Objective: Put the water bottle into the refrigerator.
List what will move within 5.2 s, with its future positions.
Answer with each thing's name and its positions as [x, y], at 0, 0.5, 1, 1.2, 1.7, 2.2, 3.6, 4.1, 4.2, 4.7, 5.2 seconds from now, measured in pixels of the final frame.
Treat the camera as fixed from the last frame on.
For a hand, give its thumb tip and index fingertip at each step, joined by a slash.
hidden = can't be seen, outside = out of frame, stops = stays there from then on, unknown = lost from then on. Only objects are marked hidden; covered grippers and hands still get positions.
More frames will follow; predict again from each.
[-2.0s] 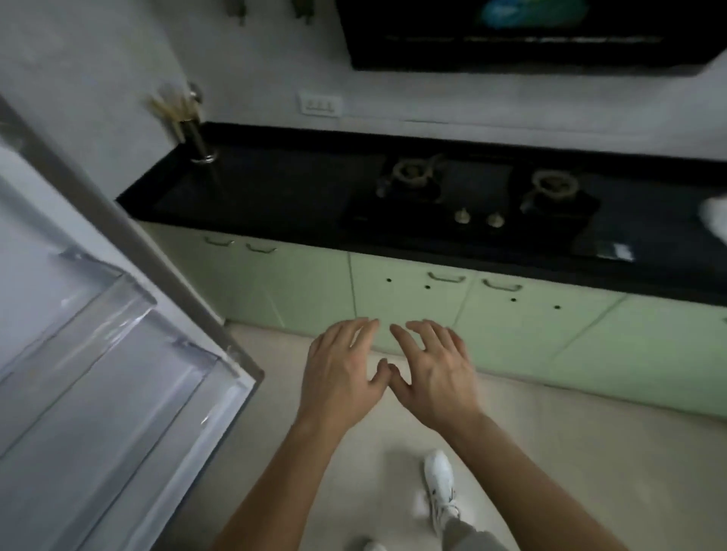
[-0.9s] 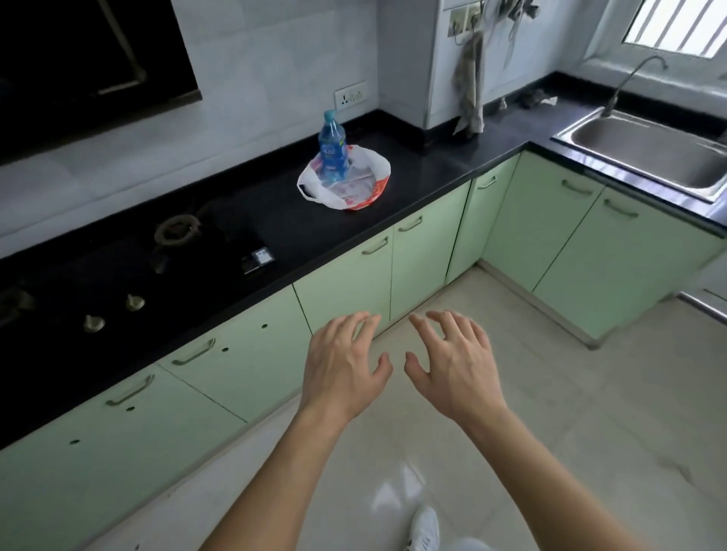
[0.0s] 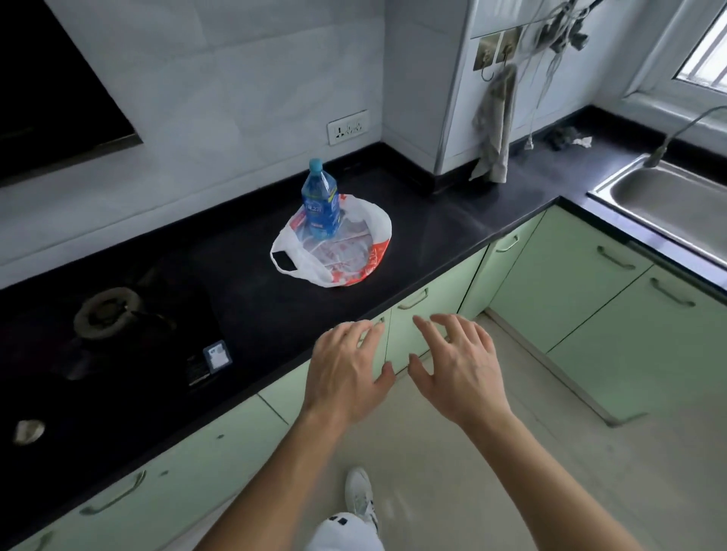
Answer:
blue water bottle: [320, 202] [320, 202] [320, 202] [320, 202] [320, 202] [320, 197] [346, 142] [332, 155] [327, 164] [311, 258] outside
left hand: [388, 361]/[379, 328] [369, 261]/[363, 245] [357, 213]/[342, 206] [354, 214]/[336, 206] [338, 201]/[305, 194] [339, 201]/[311, 188] [368, 119]/[344, 112] [366, 138]/[329, 125] [365, 144]/[327, 131] [367, 212]/[314, 222] [374, 460]/outside
right hand: [414, 358]/[423, 323] [390, 252]/[398, 232] [377, 204]/[376, 185] [372, 195]/[367, 178] [359, 215]/[354, 203] [360, 236]/[360, 225] [372, 148]/[343, 151] [351, 161]/[327, 163] [347, 169]/[322, 176] [322, 260]/[314, 271] [281, 481]/outside

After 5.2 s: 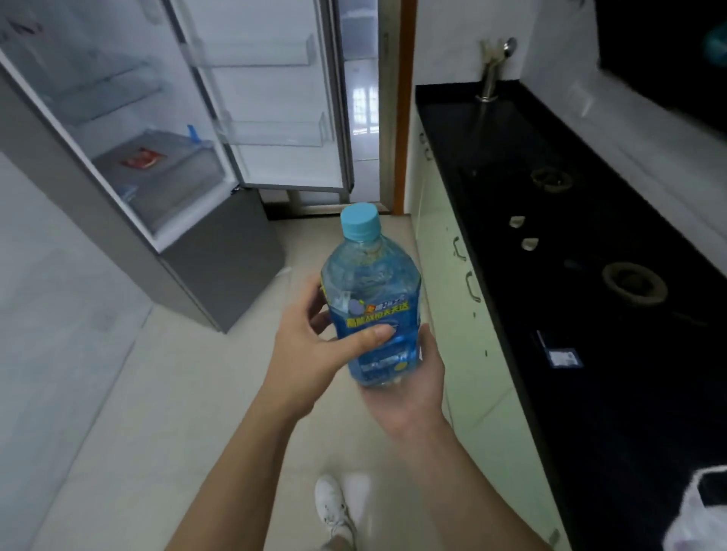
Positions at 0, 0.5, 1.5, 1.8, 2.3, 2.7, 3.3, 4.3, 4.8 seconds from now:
blue water bottle: [373, 300] [216, 214] [207, 112] [206, 113] [156, 104] [124, 93] [109, 80] [72, 16] [82, 24]
left hand: [392, 335]/[360, 279] [216, 229]/[197, 196] [214, 108]/[193, 97] [213, 107]/[190, 99] [163, 98]/[140, 93] [127, 88]/[107, 82] [115, 77]/[92, 71] [85, 23]/[62, 17] [92, 27]/[68, 25]
right hand: [419, 324]/[373, 313] [274, 242]/[231, 235] [248, 139]/[219, 141] [240, 138]/[214, 142] [194, 126]/[165, 128] [159, 116]/[135, 120] [140, 99]/[117, 103] [111, 38]/[104, 52] [112, 54]/[121, 57]

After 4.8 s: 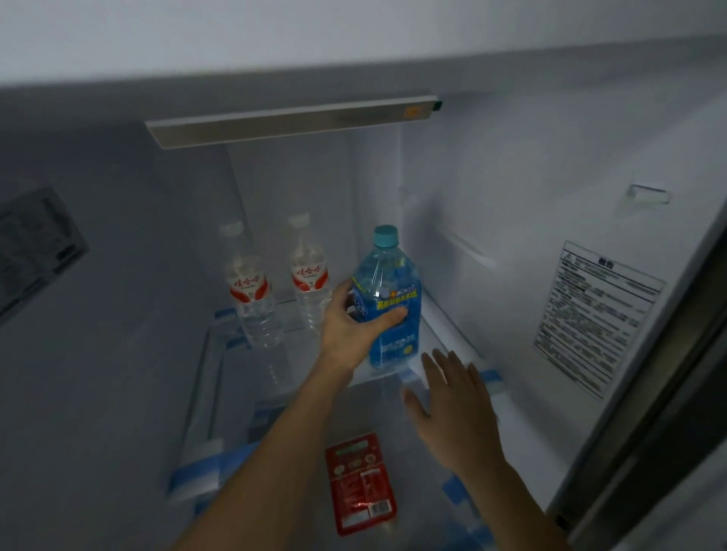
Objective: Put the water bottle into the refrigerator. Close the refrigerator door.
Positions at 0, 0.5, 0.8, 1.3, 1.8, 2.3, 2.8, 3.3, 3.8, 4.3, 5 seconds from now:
blue water bottle: [387, 301] [387, 289] [383, 275] [384, 273] [384, 273] [384, 273] [384, 273] [384, 273] [384, 273] [384, 273] hidden
refrigerator door: [687, 500] [687, 500] [687, 500] [687, 500] [687, 500] [687, 500] [687, 500] [687, 500] [687, 500] outside [382, 422]
left hand: [402, 312]/[367, 284] [407, 336]/[362, 300] [398, 316]/[360, 288] [389, 353]/[360, 309] [423, 531]/[422, 453] outside unknown
right hand: [406, 389]/[425, 349] [404, 386]/[422, 361] [406, 385]/[424, 371] [409, 386]/[426, 376] [440, 539]/[462, 467] outside unknown

